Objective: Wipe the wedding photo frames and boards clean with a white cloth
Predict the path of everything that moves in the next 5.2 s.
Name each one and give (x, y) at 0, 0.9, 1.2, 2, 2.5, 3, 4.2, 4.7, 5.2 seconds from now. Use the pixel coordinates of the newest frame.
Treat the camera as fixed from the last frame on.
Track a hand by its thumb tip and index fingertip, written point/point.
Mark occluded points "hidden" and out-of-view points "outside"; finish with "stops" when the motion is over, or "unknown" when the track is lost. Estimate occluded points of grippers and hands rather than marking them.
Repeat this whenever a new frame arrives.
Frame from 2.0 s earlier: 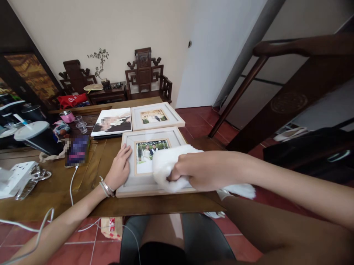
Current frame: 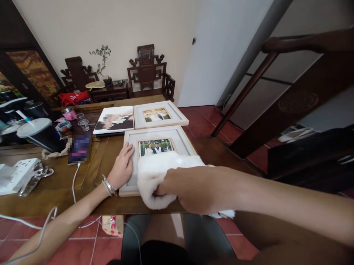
white fluffy cloth: (166, 173) (157, 148) (164, 164) (184, 163) (145, 129) (181, 124) (192, 159) (167, 169) (175, 130)
left hand: (132, 158)/(138, 148) (134, 151)/(134, 140) (136, 153)/(137, 145) (137, 157)/(140, 148) (134, 157)/(142, 149) (139, 157)/(140, 148) stops
right hand: (185, 198)/(165, 203) (149, 174)/(142, 170) (172, 192)/(164, 195) (209, 172)/(184, 178) (146, 142)/(137, 146) (185, 138)/(170, 142) (210, 175)/(182, 178) (177, 192)/(166, 202) unknown

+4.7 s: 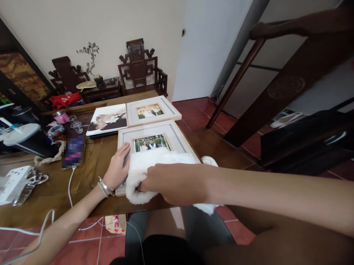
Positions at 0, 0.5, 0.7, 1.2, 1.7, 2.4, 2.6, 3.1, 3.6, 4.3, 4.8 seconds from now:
white fluffy cloth: (158, 166) (165, 127) (167, 115) (177, 162) (166, 126) (168, 153) (164, 130) (175, 161) (160, 128) (144, 138) (166, 164)

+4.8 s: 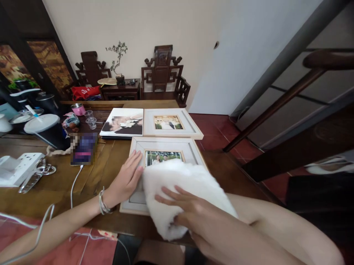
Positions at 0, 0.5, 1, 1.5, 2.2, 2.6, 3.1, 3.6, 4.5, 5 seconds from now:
white fluffy cloth: (183, 191) (176, 191) (203, 162) (161, 140) (213, 175) (194, 149) (207, 190) (202, 188) (197, 161) (179, 145)
left hand: (143, 169)/(145, 154) (141, 167)/(145, 155) (143, 171)/(146, 156) (136, 169)/(148, 155) (135, 167)/(145, 154) (135, 168)/(146, 155) (134, 170)/(143, 158) (135, 169)/(141, 158) (135, 167)/(142, 160) (130, 168)/(141, 159)
right hand: (192, 229)/(172, 234) (168, 232)/(156, 233) (198, 182)/(176, 176) (162, 153)/(150, 154) (219, 201)/(198, 202) (195, 168)/(175, 161) (224, 219)/(189, 210) (200, 211)/(180, 194) (193, 180)/(176, 164) (174, 155)/(162, 148)

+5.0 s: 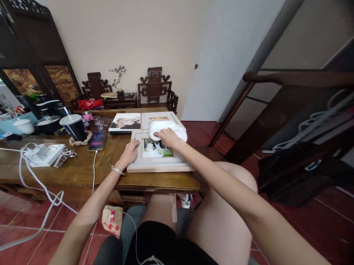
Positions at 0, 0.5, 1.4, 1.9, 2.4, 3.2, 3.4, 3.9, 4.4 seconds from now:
white fluffy cloth: (167, 131) (180, 152) (180, 153) (157, 133) (159, 154) (156, 164) (166, 162) (186, 142) (169, 135)
left hand: (134, 148)/(141, 142) (134, 147)/(141, 141) (139, 146)/(143, 143) (141, 141)/(142, 135) (141, 142)/(144, 140) (139, 141)/(143, 142) (142, 144)/(144, 144) (141, 148)/(145, 146) (141, 147)/(142, 142)
right hand: (164, 138)/(156, 136) (192, 158)/(177, 161) (189, 162)/(173, 161) (152, 142)/(143, 139) (161, 165)/(147, 167) (149, 179)/(137, 176) (167, 178)/(154, 175) (190, 154)/(176, 150) (168, 147)/(157, 145)

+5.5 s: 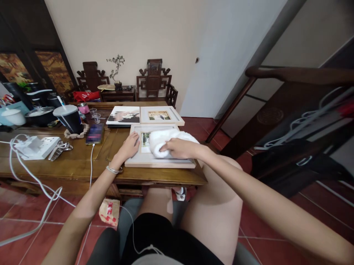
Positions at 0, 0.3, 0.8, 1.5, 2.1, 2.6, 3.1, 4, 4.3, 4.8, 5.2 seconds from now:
white fluffy cloth: (169, 141) (166, 142) (156, 133) (184, 127) (172, 134) (152, 124) (181, 127) (185, 135) (192, 153) (167, 153) (187, 152)
left hand: (139, 141)/(142, 137) (138, 141)/(142, 137) (138, 134)/(140, 130) (132, 143)/(141, 135) stops
right hand: (173, 151)/(159, 155) (168, 153)/(153, 154) (151, 146)/(141, 145) (176, 137)/(170, 137) (179, 139)/(163, 140) (150, 134)/(142, 133) (183, 136)/(173, 138) (188, 147)/(178, 146) (202, 166)/(185, 167) (169, 167)/(156, 165) (191, 167)/(176, 168)

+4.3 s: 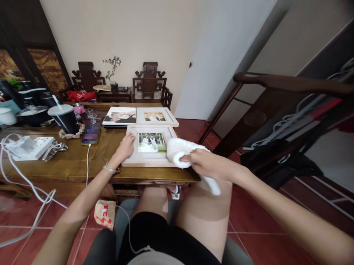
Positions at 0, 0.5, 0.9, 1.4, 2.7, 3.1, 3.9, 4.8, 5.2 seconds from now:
white fluffy cloth: (185, 152) (162, 152) (181, 152) (153, 148) (153, 149) (155, 119) (176, 124) (181, 142) (180, 144)
left hand: (130, 143)/(138, 139) (130, 143)/(137, 137) (129, 143)/(137, 139) (133, 138)/(136, 134) (137, 137)/(138, 131) (132, 146)/(141, 140) (131, 145)/(141, 141) (137, 142)/(139, 137) (136, 143)/(139, 138)
right hand: (195, 164)/(179, 166) (164, 166)/(152, 164) (184, 165)/(171, 167) (146, 158)/(139, 158) (147, 162)/(140, 165) (152, 131)/(144, 129) (173, 133)/(166, 134) (192, 157)/(175, 158) (191, 153)/(173, 155)

